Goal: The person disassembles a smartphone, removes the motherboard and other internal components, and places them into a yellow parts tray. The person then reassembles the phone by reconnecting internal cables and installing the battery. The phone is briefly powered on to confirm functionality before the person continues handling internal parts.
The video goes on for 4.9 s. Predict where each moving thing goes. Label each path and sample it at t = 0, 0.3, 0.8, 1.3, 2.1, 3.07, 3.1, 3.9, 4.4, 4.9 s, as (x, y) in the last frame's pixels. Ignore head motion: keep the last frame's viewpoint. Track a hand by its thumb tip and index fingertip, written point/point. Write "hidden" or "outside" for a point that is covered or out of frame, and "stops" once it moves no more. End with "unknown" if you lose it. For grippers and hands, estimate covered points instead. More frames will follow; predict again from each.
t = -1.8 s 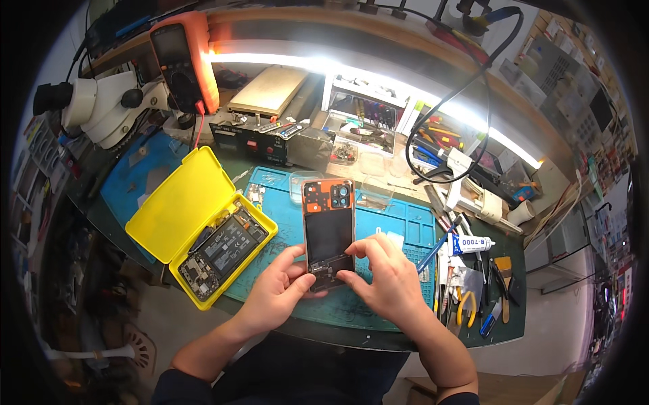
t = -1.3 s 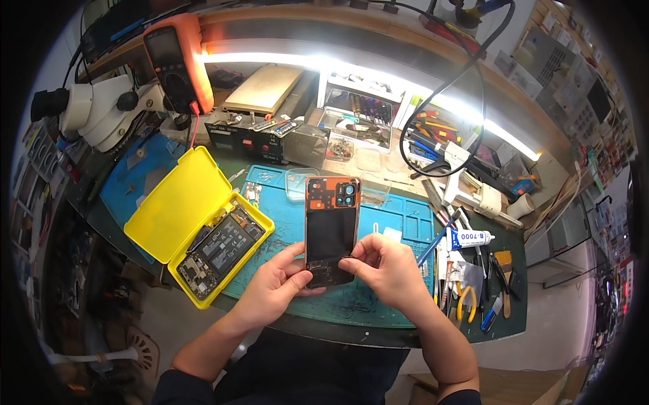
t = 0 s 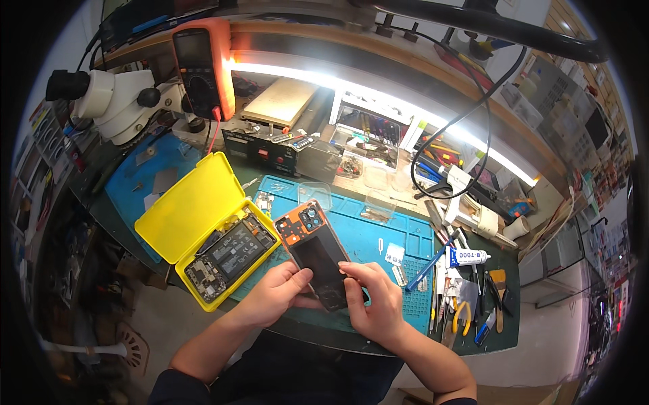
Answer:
orange-edged phone back cover: (315, 252) (314, 249) (329, 262) (340, 279) (332, 283) (329, 290) (331, 289) (338, 265) (380, 236) (333, 216)
board shield with black sheet: (326, 271) (364, 253) (391, 225) (359, 215) stops
left hand: (309, 269)/(325, 269) (308, 268)/(324, 268) (314, 278)/(326, 263) (321, 288)/(329, 268) (303, 263)/(301, 235) (292, 255)/(295, 244) (292, 255)/(295, 243) (315, 272)/(316, 247) (269, 290)/(271, 274) (217, 292)/(198, 252)
right hand: (350, 280)/(345, 266) (390, 260)/(389, 249) (408, 233)/(408, 228) (387, 224)/(393, 207) (340, 290)/(337, 272) (340, 295)/(333, 278) (340, 294)/(333, 277) (347, 265)/(341, 251) (398, 225)/(389, 217) (344, 209)/(353, 197)

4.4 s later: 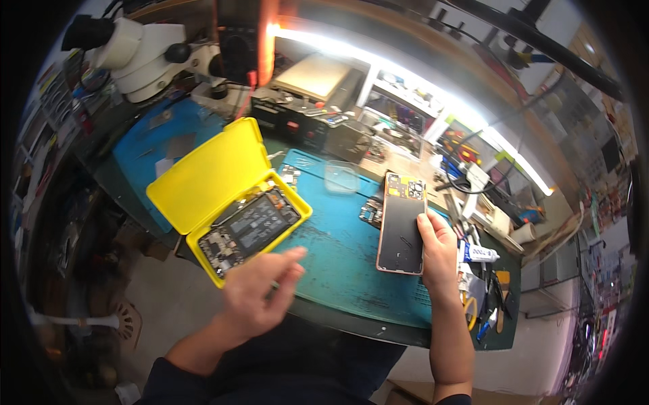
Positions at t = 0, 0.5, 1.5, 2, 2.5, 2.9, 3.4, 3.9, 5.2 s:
orange-edged phone back cover: (403, 223) (356, 198) (347, 195) stops
phone motherboard: (220, 250) (224, 251) (240, 245) (371, 243) (366, 252) (360, 255) (359, 259) (367, 260) (362, 252)
left hand: (294, 269)/(300, 252) (232, 267)/(216, 223) (212, 222)/(232, 229) (353, 255)/(357, 242) (346, 253)/(356, 242) (347, 258)/(349, 241) (348, 260)/(348, 244) (359, 282)/(366, 234) (347, 272)/(348, 218)
right hand: (422, 215)/(413, 206) (369, 192)/(377, 181) (286, 233)/(281, 212) (378, 250)/(382, 235) (371, 271)/(369, 245) (372, 270)/(362, 251) (377, 263)/(360, 259) (392, 250)/(366, 257) (372, 274)/(387, 228)

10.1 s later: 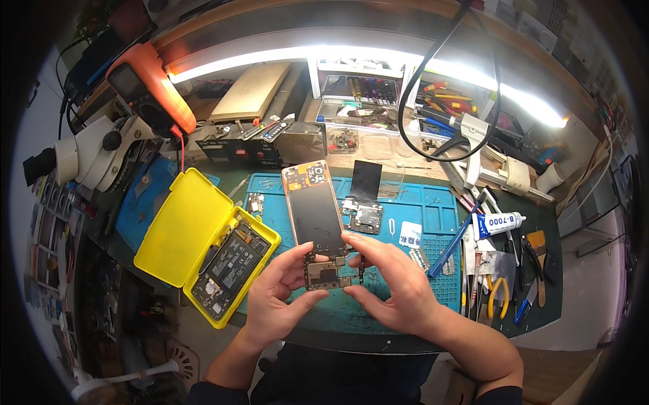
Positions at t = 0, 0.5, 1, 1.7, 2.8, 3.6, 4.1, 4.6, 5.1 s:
phone motherboard: (332, 271) (348, 278) (357, 283) (351, 264) (339, 259) (339, 268) stops
left hand: (325, 296)/(309, 243) (327, 283)/(328, 279) (342, 288)/(339, 279) (325, 277)/(325, 254) (331, 284)/(325, 265) (324, 283)/(318, 268) stops
right hand: (354, 289)/(352, 238) (361, 282)/(358, 270) (366, 281)/(369, 272) (366, 271)/(361, 259) (369, 266)/(355, 270) (370, 266)/(351, 278) stops

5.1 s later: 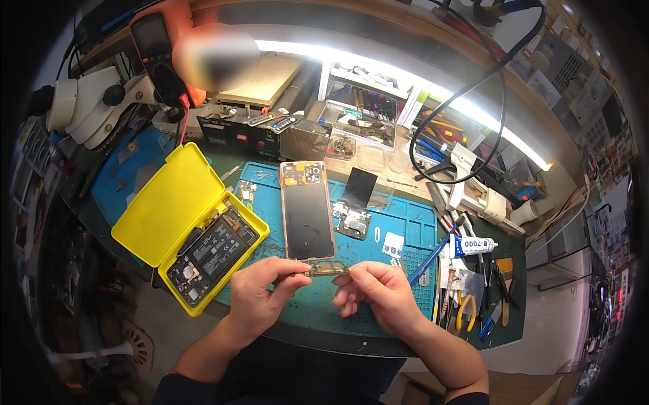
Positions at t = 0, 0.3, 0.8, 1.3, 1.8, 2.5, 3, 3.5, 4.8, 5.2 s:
phone motherboard: (324, 268) (322, 261) (326, 261) (323, 270) (328, 264) (328, 262) (327, 260) (343, 263) (320, 295) (322, 299)
black phone chassis with battery: (211, 256) (211, 256) (211, 256) (211, 256) (211, 256) (211, 256) (211, 256) (211, 256) (189, 244) (167, 219)
left hand: (308, 279)/(304, 267) (313, 285)/(312, 268) (306, 278)/(288, 238) (306, 276)/(303, 261) (310, 278)/(308, 254) (316, 283)/(309, 233) (316, 283)/(308, 236) (320, 285)/(308, 242) (192, 236)/(195, 218) (156, 211)/(166, 188)

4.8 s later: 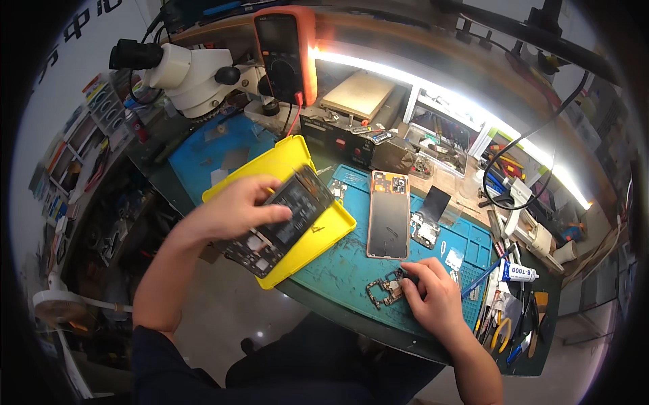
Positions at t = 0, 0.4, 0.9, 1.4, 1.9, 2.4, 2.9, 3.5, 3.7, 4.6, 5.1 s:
black phone chassis with battery: (281, 222) (275, 193) (441, 221) (466, 246) (453, 232) (432, 243) (432, 248) (434, 254) (434, 254) (455, 253) (449, 253)
left hand: (288, 215)/(290, 201) (269, 183)/(277, 167) (454, 288)/(456, 242) (434, 239)/(447, 233) (443, 259)/(448, 241) (415, 253)/(423, 244) (416, 260)/(423, 249) (415, 261)/(423, 258) (412, 255)/(422, 256) (395, 220)/(404, 191) (423, 241)/(432, 228)
right hand: (405, 285)/(406, 270) (412, 279)/(415, 262) (473, 254)/(464, 232) (491, 241)/(489, 230) (470, 254)/(471, 233) (445, 267)/(447, 243) (441, 267)/(441, 252) (444, 265)/(441, 250) (446, 264)/(442, 249) (472, 251)/(467, 239) (468, 256)/(464, 244)

